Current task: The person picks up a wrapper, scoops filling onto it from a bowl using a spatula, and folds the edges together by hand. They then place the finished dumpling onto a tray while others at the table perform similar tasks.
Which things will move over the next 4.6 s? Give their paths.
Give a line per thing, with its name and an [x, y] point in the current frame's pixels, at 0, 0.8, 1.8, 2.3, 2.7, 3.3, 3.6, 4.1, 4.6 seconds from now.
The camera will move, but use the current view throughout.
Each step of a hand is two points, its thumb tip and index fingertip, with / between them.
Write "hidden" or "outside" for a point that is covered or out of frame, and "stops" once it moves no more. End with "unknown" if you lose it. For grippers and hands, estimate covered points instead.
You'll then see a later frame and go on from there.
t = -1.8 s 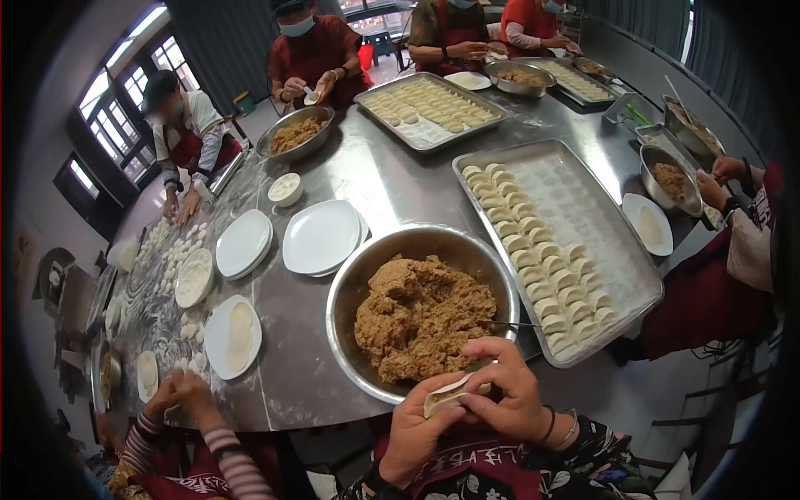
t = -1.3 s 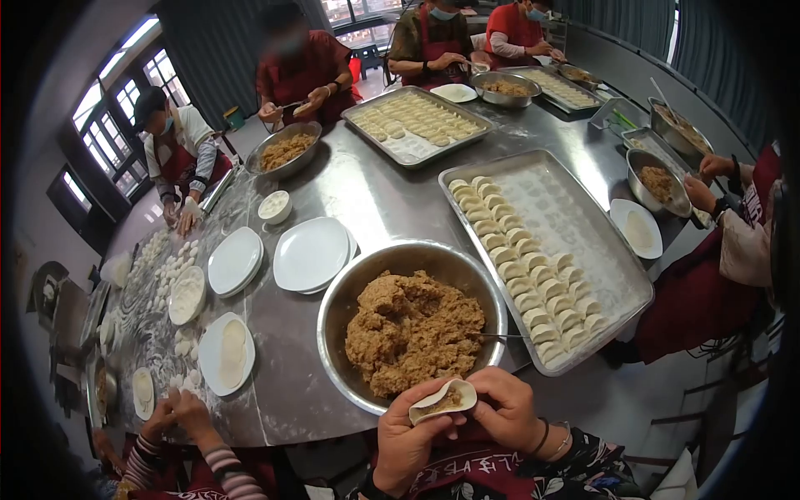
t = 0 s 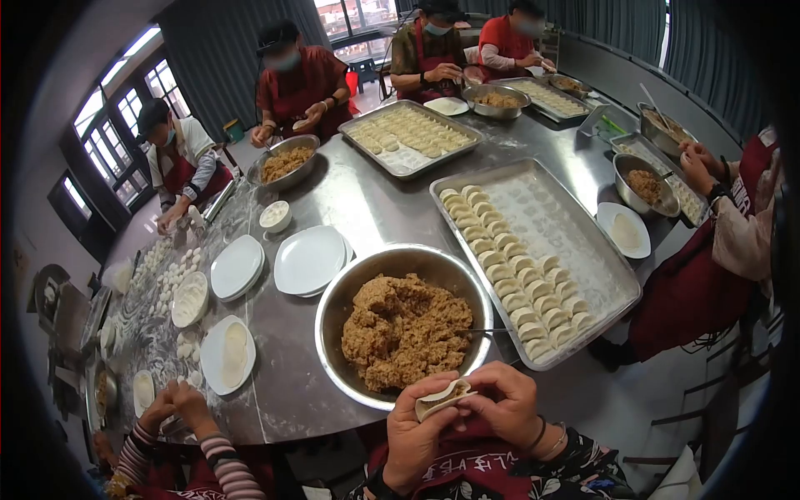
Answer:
filled crescent dumpling: [444, 399] [437, 397] [447, 400] [441, 394] [440, 392] [435, 388] [428, 387] stops
left hand: [453, 410]/[442, 383] [440, 402]/[438, 374] [451, 408]/[457, 385] [447, 402]/[438, 367] [444, 405]/[447, 378] [439, 394]/[424, 356] [430, 393]/[428, 365] [441, 396]/[427, 357] [435, 397]/[418, 357]
right hand: [461, 401]/[467, 383] [461, 402]/[464, 391] [462, 401]/[467, 393] [457, 401]/[460, 390] [451, 392]/[456, 383] [448, 394]/[450, 382] [436, 389]/[439, 378] [442, 388]/[445, 371] [437, 390]/[442, 379]

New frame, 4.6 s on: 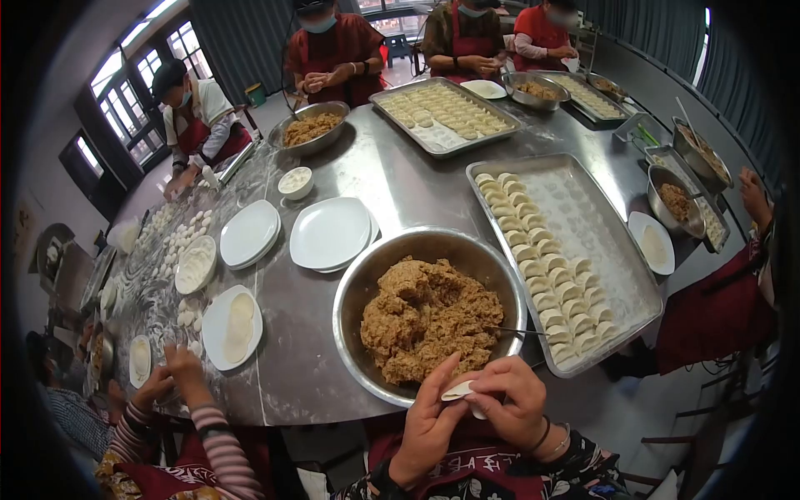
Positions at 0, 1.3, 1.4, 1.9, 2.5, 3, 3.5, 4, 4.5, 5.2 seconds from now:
filled crescent dumpling: [460, 392] [457, 394] [457, 396] [469, 400] [468, 402] [478, 425] [478, 408] [477, 387] [472, 384] [470, 386]
left hand: [466, 402]/[452, 355] [452, 396]/[453, 367] [453, 396]/[454, 368] [467, 400]/[463, 365] [466, 411]/[457, 365] [468, 412]/[464, 379] [473, 391]/[473, 370] [471, 406]/[468, 365] [441, 391]/[463, 360] [439, 396]/[467, 361]
right hand: [470, 395]/[478, 384] [458, 394]/[465, 385] [458, 393]/[466, 385] [469, 394]/[475, 382] [461, 402]/[471, 368] [466, 415]/[460, 410] [476, 392]/[469, 388] [469, 390]/[462, 381] [475, 377]/[466, 360] [484, 372]/[474, 355]

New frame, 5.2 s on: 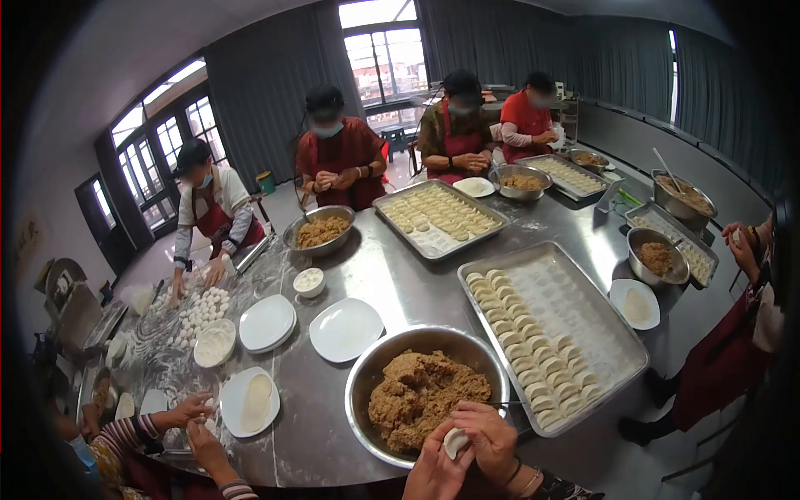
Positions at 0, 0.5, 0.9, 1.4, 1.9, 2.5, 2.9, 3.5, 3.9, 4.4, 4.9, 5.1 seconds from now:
filled crescent dumpling: [455, 441] [448, 443] [447, 454] [456, 450] [467, 450] [480, 450] [487, 440] [485, 449] [542, 392] [566, 323] [557, 325] [553, 327]
left hand: [429, 447]/[453, 424] [420, 440]/[454, 422] [420, 439]/[458, 427] [432, 443]/[473, 440] [446, 441]/[479, 437] [447, 437]/[488, 432] [446, 434]/[487, 424] [437, 437]/[478, 421] [424, 443]/[457, 422] [309, 435]/[318, 426] unknown
right hand: [466, 430]/[458, 419] [458, 435]/[450, 421] [452, 451]/[443, 442] [455, 466]/[448, 459] [466, 466]/[465, 467] [483, 448]/[478, 441] [490, 440]/[482, 427] [485, 459]/[478, 432] [542, 399]/[537, 379] [563, 323]/[564, 318] unknown

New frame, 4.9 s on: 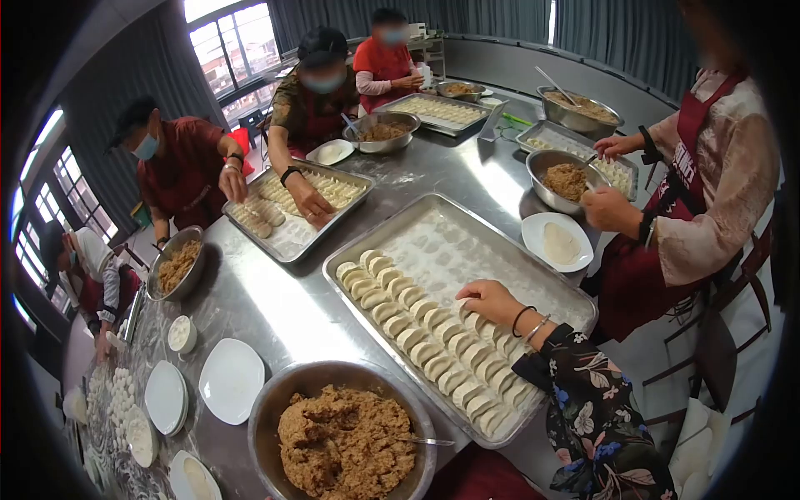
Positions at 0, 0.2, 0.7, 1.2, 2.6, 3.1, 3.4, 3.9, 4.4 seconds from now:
round dumpling wrapper: hidden hidden hidden hidden [204, 486] [207, 490] [185, 479] [214, 495] outside
flat metal spatula: [428, 440] [428, 440] [428, 440] [428, 440] [428, 440] [428, 440] [428, 440] [428, 440] [402, 446]

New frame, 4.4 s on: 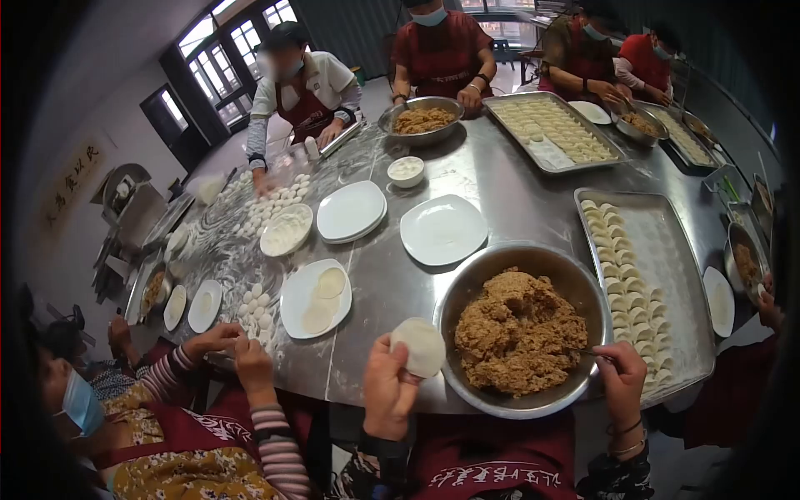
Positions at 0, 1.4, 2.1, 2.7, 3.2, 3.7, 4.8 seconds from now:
round dumpling wrapper: [418, 347] [415, 364] [421, 368] [409, 368] [412, 369] [414, 370] [421, 372]
flat metal spatula: [588, 352] [560, 363] [582, 378] [571, 380] [578, 376] [576, 370] [566, 353]
left hand: [399, 343]/[401, 333] [390, 368]/[407, 351] [394, 370]/[412, 353] [385, 370]/[402, 352] unknown
right hand: [597, 362]/[598, 354] [581, 379]/[580, 369] [613, 372]/[606, 372] [589, 385]/[587, 379] [597, 381]/[589, 378] [601, 370]/[593, 369] [587, 349]/[578, 349]

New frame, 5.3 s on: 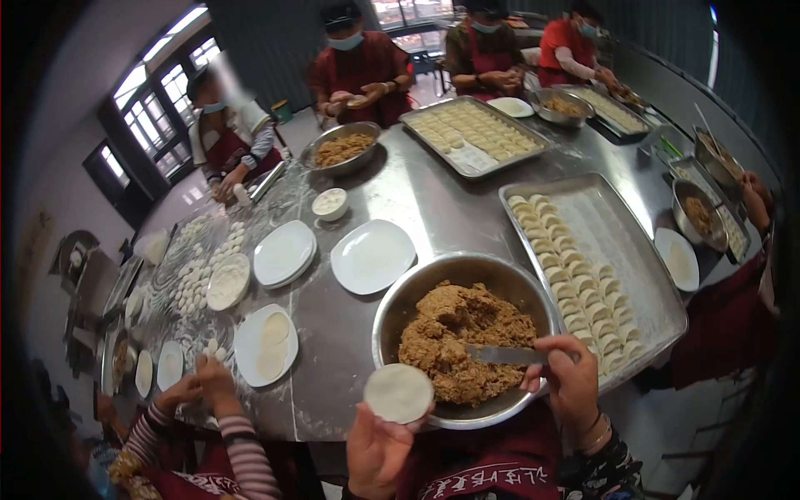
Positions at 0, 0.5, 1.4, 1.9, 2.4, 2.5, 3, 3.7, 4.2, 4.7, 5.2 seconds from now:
round dumpling wrapper: [399, 394] [427, 390] [376, 397] [372, 396] [393, 391] [406, 386] [421, 392] [417, 393] [394, 393] [390, 396] [387, 398]
flat metal spatula: [510, 356] [453, 411] [500, 347] [496, 332] [499, 340] [482, 369] [459, 404] [494, 383] [500, 339] [486, 345] [484, 337]
left hand: [358, 403]/[391, 377] [375, 399]/[423, 371] [331, 407]/[366, 385] [331, 406]/[361, 385] [352, 402]/[384, 377] [362, 399]/[396, 371] [369, 397]/[419, 371] [366, 403]/[408, 373] [345, 403]/[382, 378] [346, 403]/[380, 382] [344, 408]/[377, 386]
right hand: [551, 355]/[536, 348] [495, 449]/[476, 444] [537, 338]/[529, 337] [528, 327]/[520, 328] [544, 345]/[535, 339] [539, 377]/[529, 369] [503, 442]/[489, 433] [544, 371]/[533, 369] [535, 338]/[525, 333] [524, 347]/[513, 343] [523, 364]/[515, 352]

